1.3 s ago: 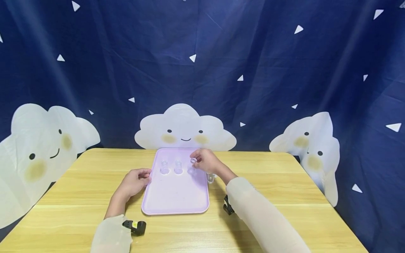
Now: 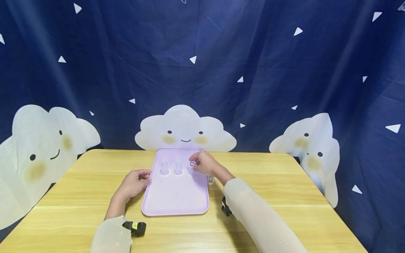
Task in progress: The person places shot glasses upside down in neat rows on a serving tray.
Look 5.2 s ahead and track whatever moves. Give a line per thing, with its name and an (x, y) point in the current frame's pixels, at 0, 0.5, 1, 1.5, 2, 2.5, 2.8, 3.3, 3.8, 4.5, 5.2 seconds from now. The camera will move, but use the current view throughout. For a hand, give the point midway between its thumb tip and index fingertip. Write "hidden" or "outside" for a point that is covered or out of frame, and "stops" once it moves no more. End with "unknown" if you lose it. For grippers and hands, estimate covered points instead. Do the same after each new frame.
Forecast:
clear shot glass: hidden (216, 172) (216, 172) (216, 172) (216, 172) (217, 171) (217, 171) (217, 171) (218, 170) (224, 167) (215, 162)
right hand: (190, 165) (194, 161) (203, 159) (213, 163) (217, 166) (215, 169) (215, 174) (215, 175) (216, 174) (222, 168) (212, 163)

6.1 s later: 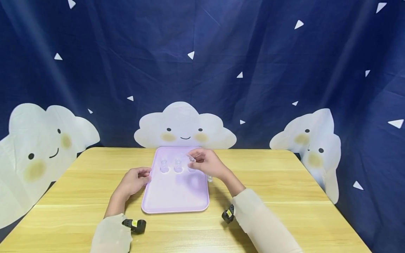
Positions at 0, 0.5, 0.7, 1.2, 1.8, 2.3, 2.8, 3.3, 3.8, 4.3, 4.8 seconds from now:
clear shot glass: (191, 160) (179, 163) (175, 163) (168, 167) (167, 171) (165, 172) (164, 176) (163, 179) stops
right hand: (187, 162) (174, 164) (172, 165) (167, 169) (166, 172) (163, 173) (162, 175) (161, 178) stops

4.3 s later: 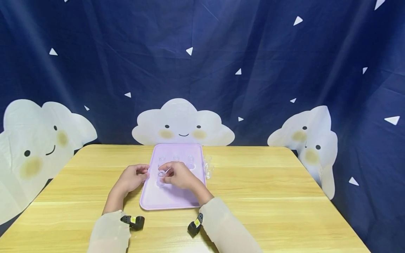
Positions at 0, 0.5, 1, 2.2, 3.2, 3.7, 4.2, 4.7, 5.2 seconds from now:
right hand: (158, 177) (158, 178) (158, 177) (173, 165) (203, 164) (210, 167) (211, 171) (210, 175) (208, 176)

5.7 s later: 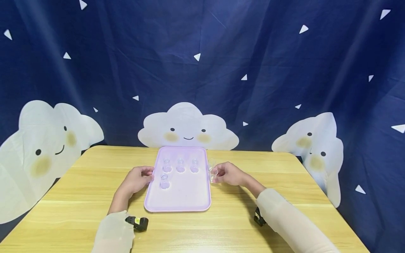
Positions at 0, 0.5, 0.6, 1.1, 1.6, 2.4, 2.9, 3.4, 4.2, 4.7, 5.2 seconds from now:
clear shot glass: (214, 175) (214, 174) (213, 173) (206, 170) (198, 172) (190, 173) (188, 175) (184, 177) (181, 180) stops
right hand: (212, 180) (212, 178) (212, 178) (205, 175) (198, 174) (188, 177) (186, 177) (182, 179) (178, 181) stops

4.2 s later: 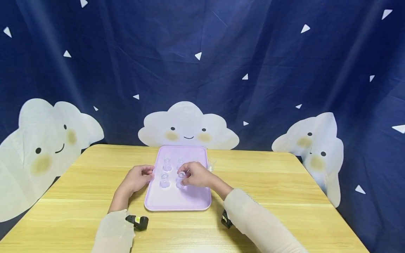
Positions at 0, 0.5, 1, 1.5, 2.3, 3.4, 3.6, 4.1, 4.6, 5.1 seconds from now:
right hand: (178, 180) (178, 181) (178, 181) (187, 172) (210, 161) (215, 163) (214, 164) (211, 166) stops

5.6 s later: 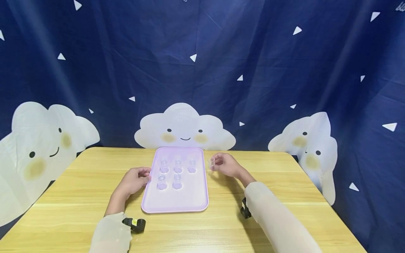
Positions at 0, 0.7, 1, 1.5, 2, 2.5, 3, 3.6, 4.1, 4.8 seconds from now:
clear shot glass: (212, 164) (206, 167) (204, 170) (202, 175) (200, 177) (198, 179) (195, 180) (193, 181) stops
right hand: (210, 166) (207, 169) (205, 172) (203, 177) (200, 179) (198, 179) (193, 178) (190, 181) (190, 182) (196, 176)

